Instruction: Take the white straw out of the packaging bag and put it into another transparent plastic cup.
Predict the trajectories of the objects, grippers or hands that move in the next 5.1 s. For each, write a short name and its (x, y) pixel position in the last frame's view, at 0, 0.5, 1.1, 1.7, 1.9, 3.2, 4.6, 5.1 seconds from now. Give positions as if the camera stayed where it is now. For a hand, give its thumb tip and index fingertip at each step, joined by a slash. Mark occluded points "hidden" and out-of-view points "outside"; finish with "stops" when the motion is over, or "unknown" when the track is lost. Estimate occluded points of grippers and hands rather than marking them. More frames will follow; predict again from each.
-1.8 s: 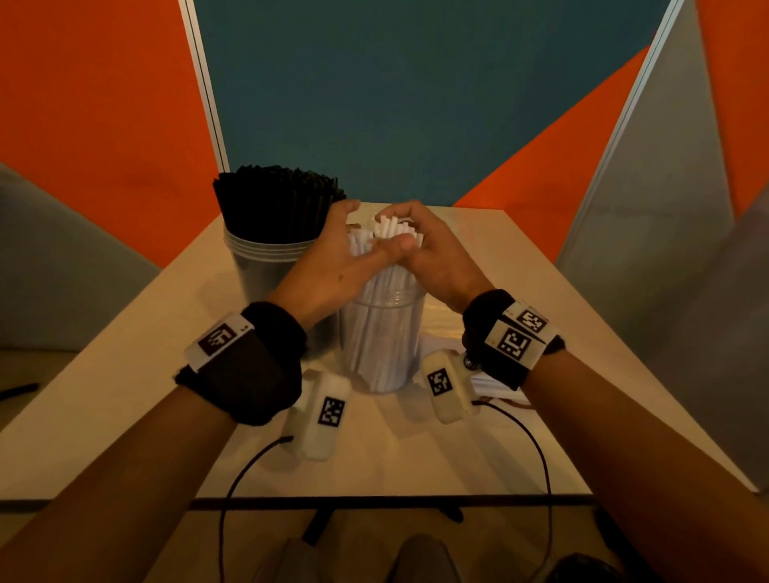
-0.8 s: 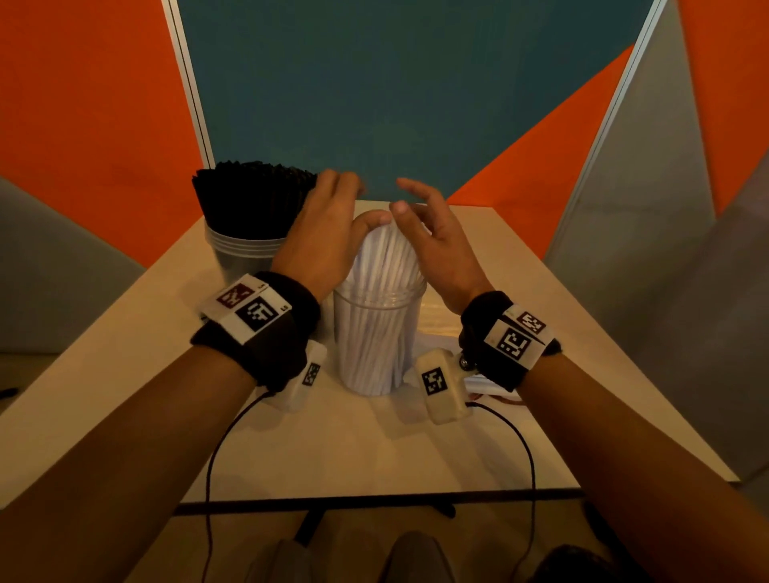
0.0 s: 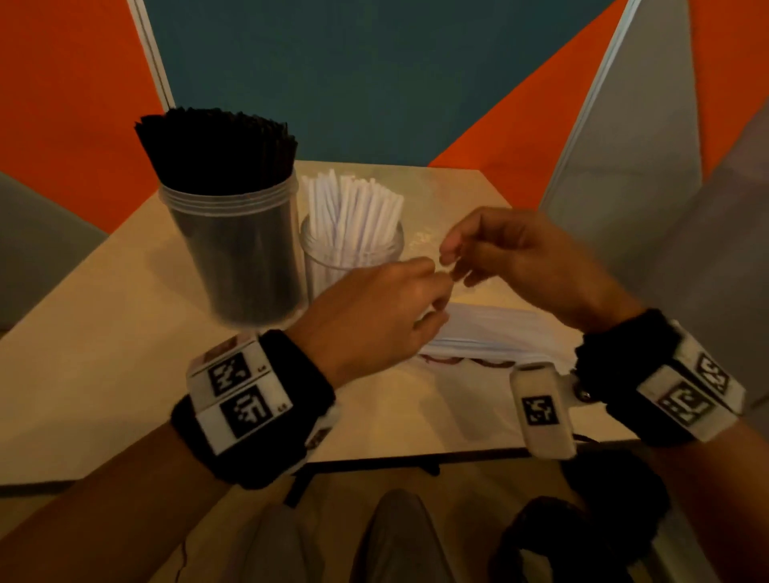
clear plastic straw bag with red logo: (495, 337) (518, 325) (518, 324) (513, 313) (512, 312) (466, 337) (466, 337) (505, 327)
bunch of white straws: hidden hidden hidden (437, 332) (438, 332) (391, 184) hidden hidden
left hand: (447, 306)/(440, 305) (460, 323)/(447, 317) (430, 299)/(440, 299) (409, 325)/(428, 317) (405, 326)/(424, 319) (323, 256)/(311, 244) (354, 229)/(371, 205) (423, 324)/(431, 319)
right hand: (464, 247)/(444, 253) (460, 337)/(422, 321) (422, 331)/(415, 323) (434, 341)/(428, 337) (433, 345)/(416, 335) (385, 115)/(390, 111) (428, 209)/(414, 196) (461, 357)/(429, 338)

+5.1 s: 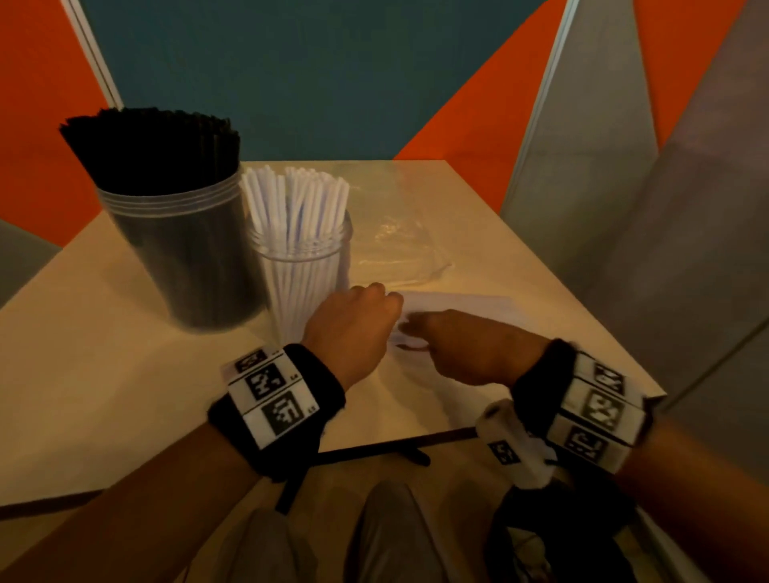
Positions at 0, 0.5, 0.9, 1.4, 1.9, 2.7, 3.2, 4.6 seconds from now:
clear plastic straw bag with red logo: (463, 308) (470, 309) (464, 307) (453, 303) (425, 334) (398, 321) stops
bunch of white straws: hidden hidden hidden (397, 327) (425, 305) (413, 100) (333, 149) hidden
left hand: (384, 313)/(394, 307) (392, 309)/(390, 307) (384, 305)/(389, 308) (355, 317)/(375, 317) (381, 308)/(386, 306) (290, 227)/(296, 228) (315, 211)/(275, 138) (310, 210)/(273, 126)
right hand: (425, 342)/(394, 327) (383, 326)/(384, 328) (382, 328)/(384, 334) (400, 339)/(387, 328) (421, 321)/(410, 316) outside (315, 84)/(315, 68) (276, 169)/(278, 146)

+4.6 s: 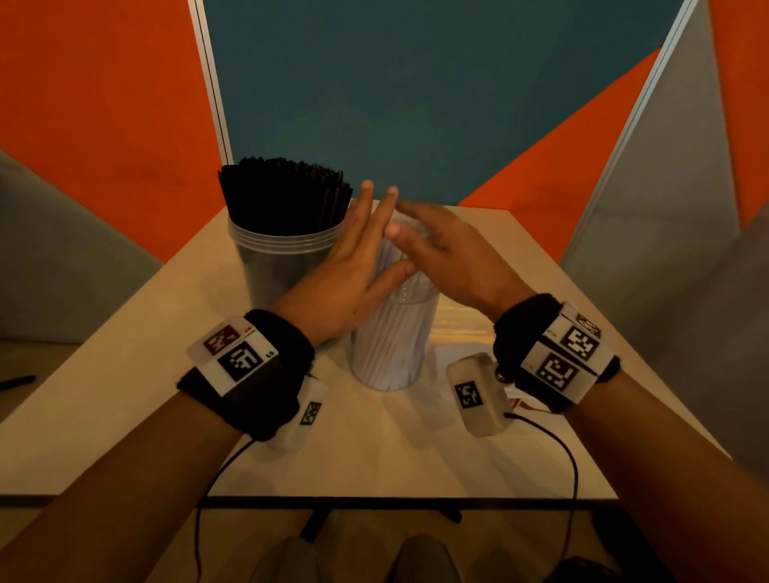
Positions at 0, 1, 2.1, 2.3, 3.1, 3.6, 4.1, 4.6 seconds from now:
clear plastic straw bag with red logo: (509, 387) (574, 365) (567, 372) (574, 372) (564, 369) (532, 387) (532, 384) (526, 397)
bunch of white straws: hidden hidden hidden hidden (473, 388) (488, 362) (568, 327) (584, 218)
left hand: (415, 263)/(392, 187) (481, 350)/(482, 352) (458, 363)/(482, 355) (445, 360)/(469, 353) (464, 361)/(463, 371) (456, 356)/(450, 358) (451, 358)/(451, 359) (454, 355)/(442, 348)
right hand: (390, 224)/(388, 201) (489, 384)/(458, 357) (474, 389)/(449, 371) (481, 387)/(461, 372) (479, 392)/(469, 382) (491, 369)/(477, 363) (535, 290)/(523, 290) (616, 143)/(609, 134)

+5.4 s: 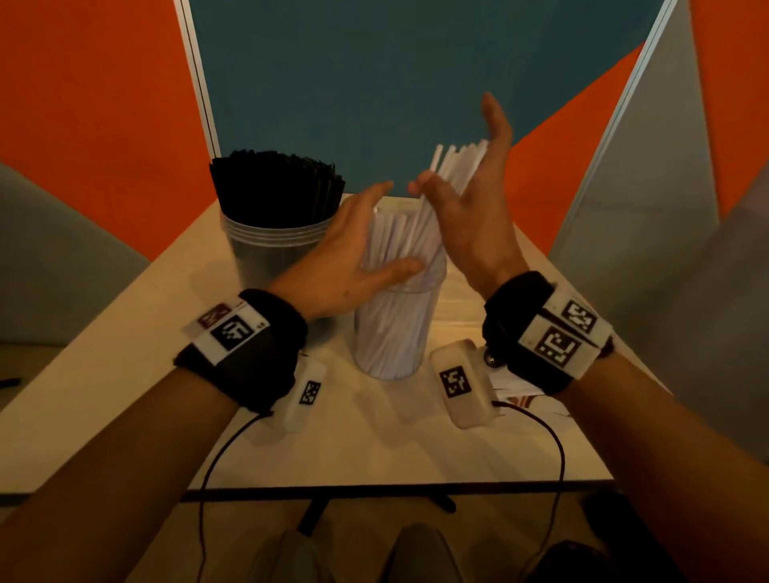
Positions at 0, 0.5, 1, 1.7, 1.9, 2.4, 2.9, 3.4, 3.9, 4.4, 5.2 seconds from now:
clear plastic straw bag with red logo: (509, 387) (509, 387) (509, 387) (536, 386) (529, 403) (535, 406) (539, 413) (548, 418) (557, 399) (522, 390) (522, 390)
bunch of white straws: (430, 228) (400, 258) hidden hidden hidden hidden hidden hidden hidden hidden hidden
bunch of white straws: hidden hidden hidden hidden hidden hidden hidden (484, 359) (563, 336) (504, 194) (438, 205)
left hand: (419, 260)/(392, 182) (429, 270)/(389, 186) (441, 277)/(377, 167) (467, 352)/(471, 354) (480, 360)/(474, 339) (465, 346)/(469, 345) (465, 353)/(466, 353) (464, 347)/(462, 345) (452, 342)/(454, 339) (442, 358)/(433, 347) (378, 294)/(379, 260)
right hand: (425, 179)/(467, 115) (405, 195)/(390, 191) (444, 189)/(434, 172) (514, 385)/(473, 362) (495, 386)/(464, 352) (467, 379)/(466, 376) (470, 374)/(471, 388) (486, 368)/(477, 359) (529, 302)/(522, 298) (557, 123)/(540, 115) (440, 162)/(486, 69)

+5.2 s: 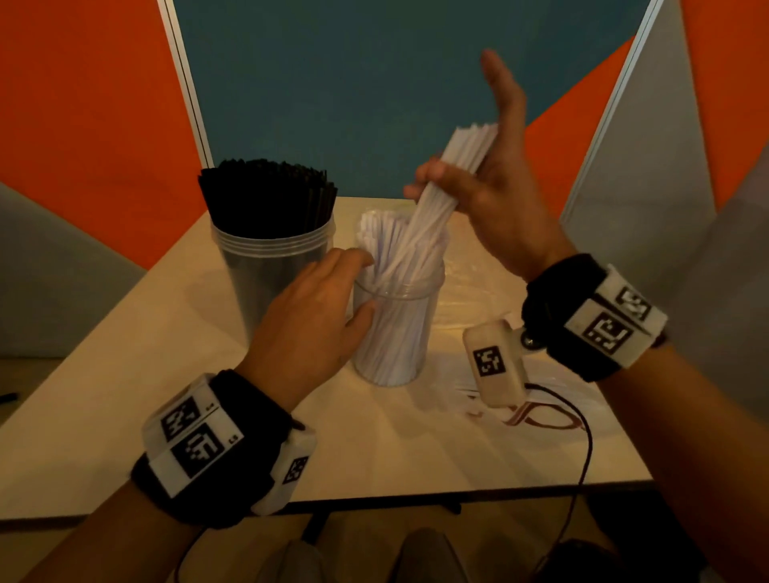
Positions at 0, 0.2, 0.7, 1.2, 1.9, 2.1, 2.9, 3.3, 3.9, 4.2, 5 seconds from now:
clear plastic straw bag with red logo: (529, 403) (529, 403) (529, 403) (529, 403) (548, 400) (544, 400) (555, 405) (585, 380) (545, 396) (548, 395) (496, 353)
bunch of white straws: (433, 210) (409, 245) hidden hidden hidden hidden hidden hidden hidden hidden hidden
small bunch of white straws: hidden hidden hidden hidden hidden hidden (495, 356) (478, 371) (495, 364) (580, 335) (469, 170)
left hand: (375, 302)/(374, 268) (378, 303)/(378, 276) (380, 310)/(382, 276) (459, 353)/(451, 354) (472, 360)/(483, 360) (470, 361)/(480, 363) (476, 354)/(475, 354) (491, 356)/(490, 359) (473, 350)/(472, 351) (463, 348)/(464, 353) (358, 227)/(375, 187)
right hand: (433, 167)/(477, 72) (396, 211)/(399, 199) (378, 247)/(375, 208) (506, 251)/(480, 241) (470, 390)/(457, 375) (470, 380)/(468, 391) (506, 367)/(490, 358) (479, 380)/(481, 372) (496, 369)/(491, 373) (527, 328)/(521, 347) (472, 104)/(452, 103)

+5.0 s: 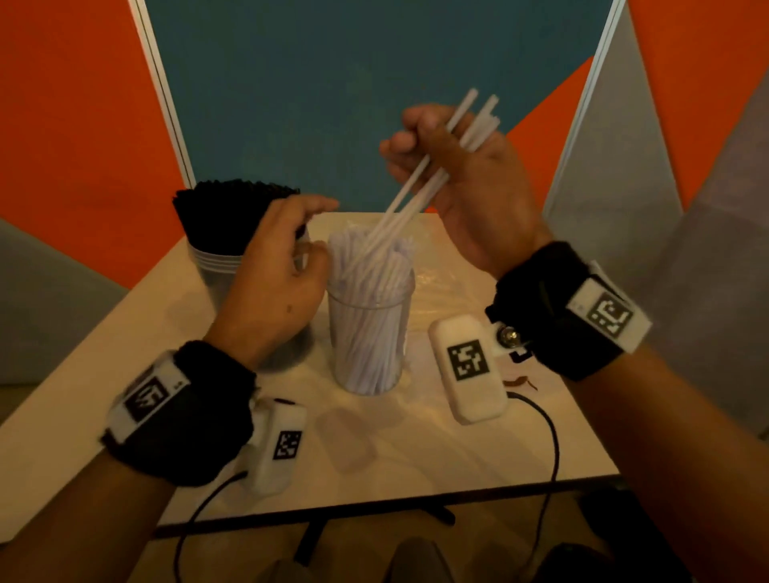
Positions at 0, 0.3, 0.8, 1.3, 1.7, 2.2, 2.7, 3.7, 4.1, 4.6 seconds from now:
clear plastic straw bag with red logo: (514, 373) (514, 373) (514, 373) (514, 373) (505, 365) (490, 375) (508, 383) (501, 383) (513, 392) (513, 392)
small bunch of white straws: (423, 186) (394, 225) hidden hidden hidden hidden hidden hidden hidden hidden
bunch of white straws: hidden hidden hidden hidden hidden hidden hidden (524, 329) (431, 184) (421, 193)
left hand: (325, 242)/(339, 205) (395, 268)/(383, 211) (389, 272)/(372, 219) (398, 275)/(368, 207) (465, 378)/(457, 349) (444, 368)/(437, 343) (455, 364)/(444, 376) (431, 361)/(425, 356) (383, 338)/(375, 349) (343, 309)/(345, 280)
right hand: (421, 128)/(403, 127) (378, 190)/(407, 137) (359, 220)/(360, 199) (391, 223)/(388, 199) (502, 387)/(467, 393) (456, 387)/(454, 397) (442, 396)/(440, 378) (492, 302)/(485, 307) (443, 135)/(437, 137) (416, 147)/(438, 96)

